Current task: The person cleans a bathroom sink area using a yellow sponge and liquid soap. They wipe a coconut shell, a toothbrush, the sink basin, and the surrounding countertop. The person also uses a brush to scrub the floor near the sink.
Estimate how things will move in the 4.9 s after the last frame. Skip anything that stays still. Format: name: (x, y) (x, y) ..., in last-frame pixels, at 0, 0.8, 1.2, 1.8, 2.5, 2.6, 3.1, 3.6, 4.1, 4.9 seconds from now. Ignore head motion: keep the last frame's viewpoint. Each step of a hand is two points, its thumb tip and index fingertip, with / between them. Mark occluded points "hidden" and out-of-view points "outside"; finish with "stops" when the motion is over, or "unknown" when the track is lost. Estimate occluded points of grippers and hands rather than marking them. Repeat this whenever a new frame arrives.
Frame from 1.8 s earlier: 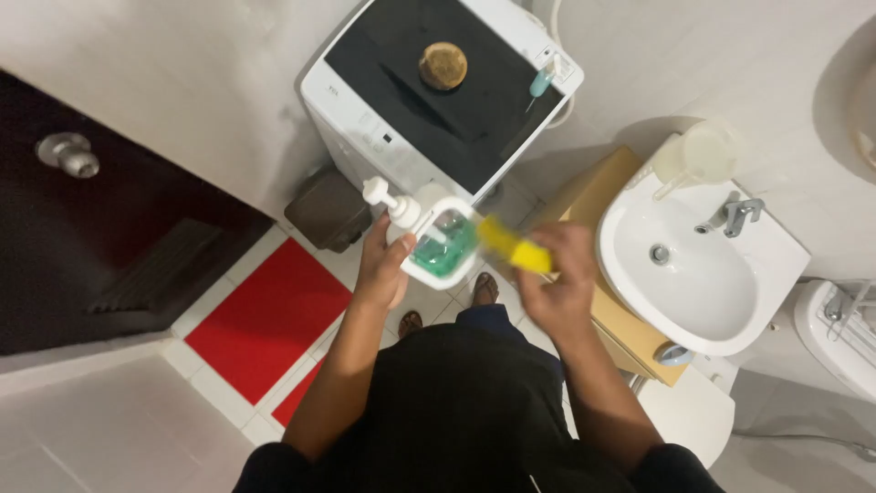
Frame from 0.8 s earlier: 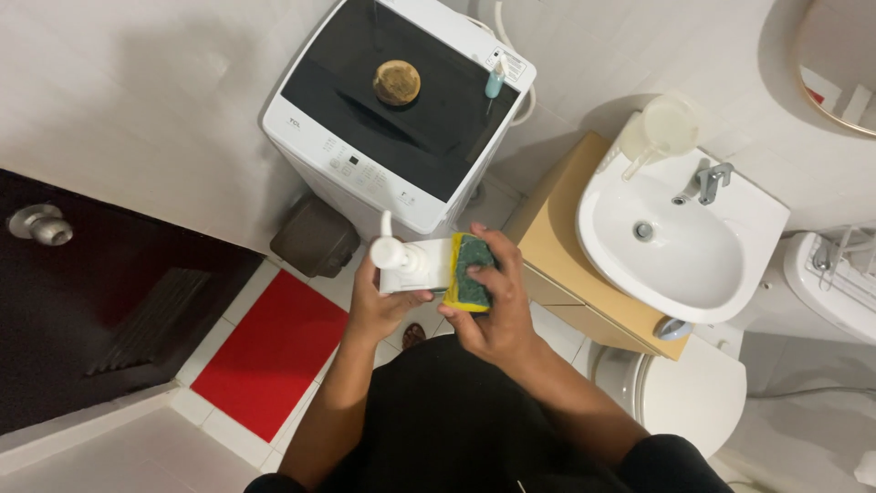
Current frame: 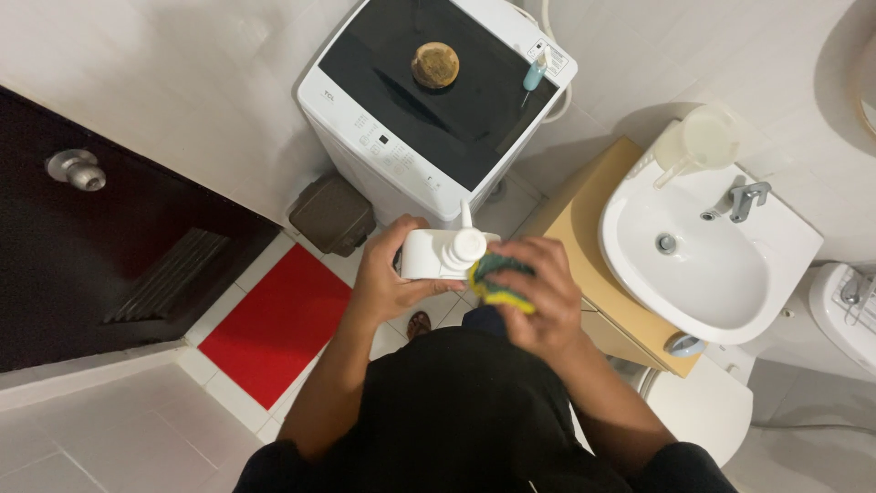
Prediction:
white pump soap dispenser: (435, 255) (417, 259) (423, 265) (398, 234) (456, 241) (446, 239) (393, 250) (440, 272) (440, 278) (439, 250)
yellow and green sponge: (502, 281) (483, 285) (510, 258) (480, 286) (513, 272) (507, 258) (514, 256) (481, 265) (523, 237) (474, 255)
left hand: (464, 286)/(431, 237) (449, 295)/(417, 239) (432, 295)/(399, 232) (348, 247)/(376, 184) (437, 251)/(404, 178) (454, 312)/(405, 182) (315, 255)/(382, 179) (399, 268)/(444, 234) (406, 281)/(449, 215) (411, 238)/(432, 181)
right hand: (489, 298)/(486, 282) (465, 317)/(464, 288) (500, 292)/(506, 241) (476, 296)/(476, 256) (498, 285)/(473, 232) (485, 288)/(503, 230) (507, 288)/(532, 239) (478, 300)/(482, 268) (542, 258)/(540, 245) (475, 279)/(462, 269)

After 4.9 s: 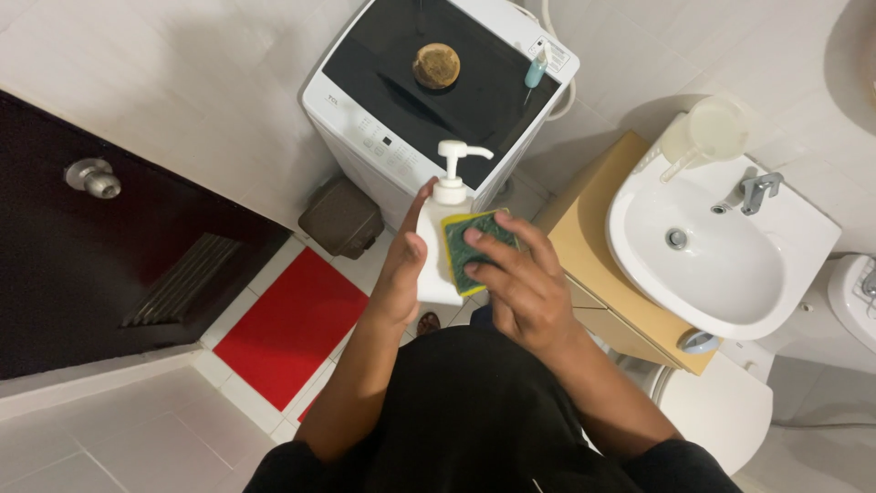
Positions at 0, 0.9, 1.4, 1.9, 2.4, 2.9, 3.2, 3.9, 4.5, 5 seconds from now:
white pump soap dispenser: (443, 246) (390, 209) (369, 203) (378, 220) (378, 233) (381, 240) (400, 255) (438, 284) (471, 239) (420, 250)
yellow and green sponge: (478, 251) (477, 230) (445, 290) (439, 304) (491, 260) (452, 330) (511, 233) (514, 247) (551, 242) (541, 243)
left hand: (415, 235)/(436, 179) (326, 214)/(362, 164) (343, 234)/(357, 173) (337, 244)/(352, 200) (333, 253)/(349, 209) (339, 254)/(358, 211) (347, 253)/(367, 209) (397, 237)/(425, 176) (410, 273)/(433, 199) (365, 254)/(390, 198)
right hand: (479, 275)/(466, 265) (499, 235)/(488, 221) (457, 321)/(470, 297) (447, 330)/(441, 328) (516, 279)/(528, 233) (489, 348)/(465, 333) (525, 266)/(555, 231) (495, 280)/(510, 223) (521, 253)/(537, 232) (519, 255)/(545, 237)

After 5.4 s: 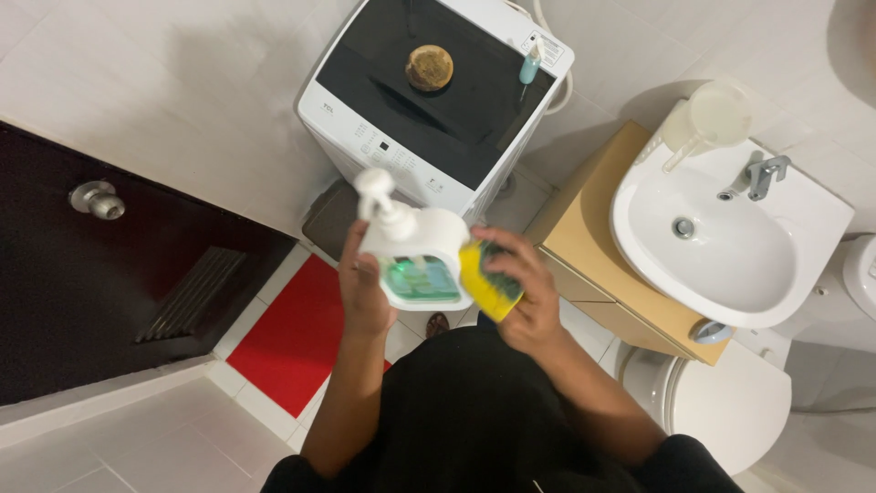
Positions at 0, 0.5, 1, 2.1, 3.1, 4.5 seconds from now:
white pump soap dispenser: (418, 257) (425, 276) (436, 283) (408, 227) (441, 252) (439, 257)
yellow and green sponge: (490, 278) (485, 270) (521, 258) (447, 276) (517, 262) (551, 258)
left hand: (362, 262)/(391, 214) (385, 272)/(402, 224) (408, 275)/(426, 231) (356, 247)/(345, 193) (467, 272)/(428, 228) (457, 280)/(434, 253)
right hand: (478, 289)/(483, 265) (471, 278)/(469, 265) (501, 272)/(510, 256) (439, 270)/(428, 257) (515, 261)/(501, 249) (547, 267)/(549, 243)

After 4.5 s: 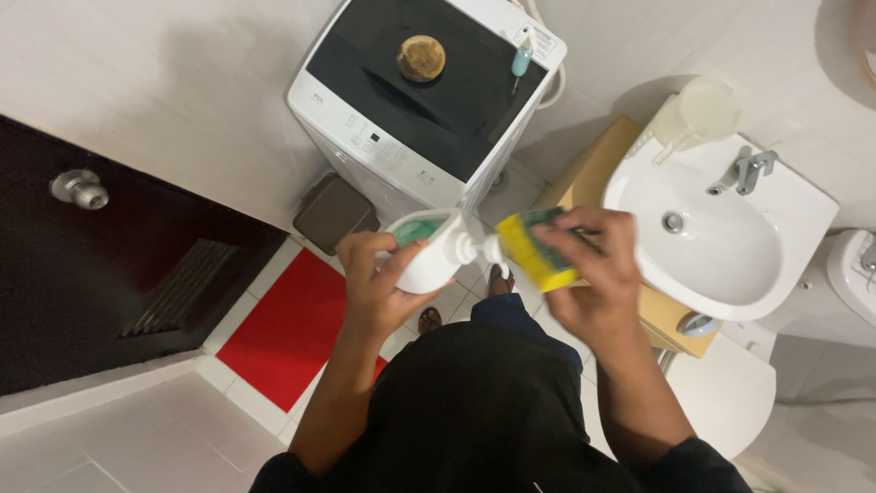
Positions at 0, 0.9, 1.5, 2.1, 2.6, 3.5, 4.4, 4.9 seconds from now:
white pump soap dispenser: (428, 249) (446, 273) (384, 254) (329, 316) (349, 308) (428, 240) (452, 274) (555, 306)
yellow and green sponge: (539, 249) (480, 322) (538, 240) (425, 271) (417, 329) (485, 276) (552, 317) (611, 374)
left hand: (447, 272)/(423, 244) (463, 300)/(456, 279) (327, 234)/(371, 196) (342, 282)/(352, 237) (327, 284)/(373, 244) (414, 231)/(401, 199) (448, 280)/(442, 234) (549, 325)/(558, 276)
right hand: (535, 258)/(537, 234) (483, 309)/(482, 307) (536, 253)/(537, 214) (437, 297)/(431, 257) (440, 343)/(411, 296) (479, 295)/(487, 265) (566, 302)/(542, 290) (581, 345)/(595, 306)

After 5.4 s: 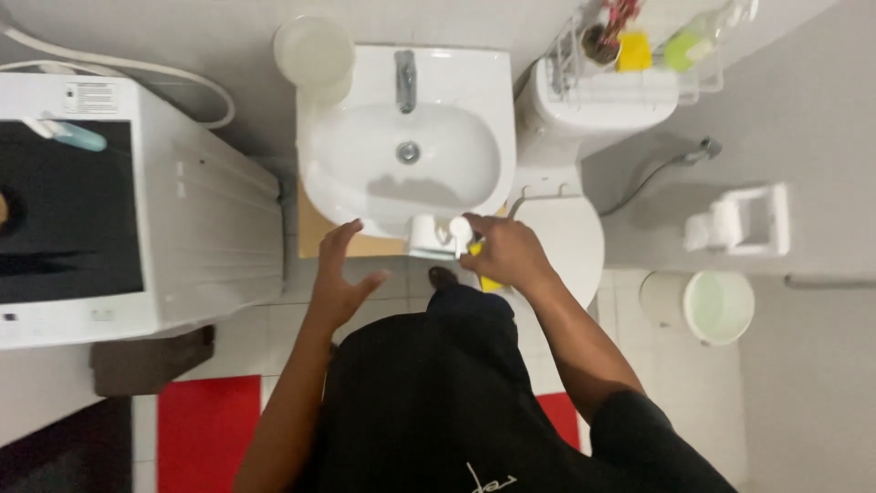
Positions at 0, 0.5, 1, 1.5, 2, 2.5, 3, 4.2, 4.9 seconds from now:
white pump soap dispenser: (438, 237) (486, 70) (456, 50) stops
yellow and green sponge: (483, 268) (522, 99) (494, 76) (495, 80) (509, 92) (497, 211) (327, 309) (129, 245) (384, 338)
brown coconut shell: (3, 210) (3, 210) (3, 210) (3, 210) (3, 210) (3, 210) (3, 210) (31, 231) (310, 317)
left hand: (389, 275)/(360, 226) (360, 328)/(347, 325) (387, 422)/(383, 427) (377, 422)/(374, 426) (381, 429)/(371, 441) (356, 436)/(353, 436) outside (94, 439)/(117, 430) (293, 318)/(299, 302)
right hand: (456, 264)/(463, 222) (500, 80)/(507, 49) (473, 56)/(476, 31) (469, 61)/(476, 33) (484, 78)/(498, 30) (463, 199)/(484, 189) (285, 300)/(300, 291) (89, 222)/(96, 223) (352, 318)/(355, 310)

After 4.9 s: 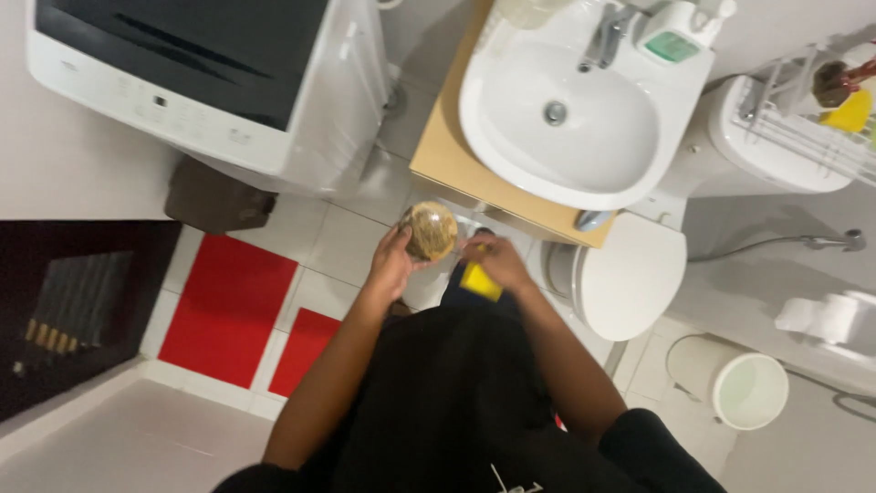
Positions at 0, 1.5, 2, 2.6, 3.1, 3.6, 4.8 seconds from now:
yellow and green sponge: (480, 281) (606, 81) (621, 84) (622, 103) (610, 101) (619, 96) (633, 98)
brown coconut shell: (428, 231) (579, 97) (580, 92) (575, 89) (596, 97) (576, 94) (582, 82)
left hand: (409, 225)/(414, 214) (556, 96)/(560, 95) (562, 101)/(550, 95) (560, 106)/(548, 103) (575, 91)/(558, 102) (566, 86)/(552, 91) (573, 88)/(557, 82)
right hand: (461, 249)/(462, 244) (602, 39)/(609, 49) (622, 45)/(618, 56) (619, 98)/(628, 88) (592, 108)/(604, 89) (621, 97)/(621, 76) (634, 97)/(636, 78)

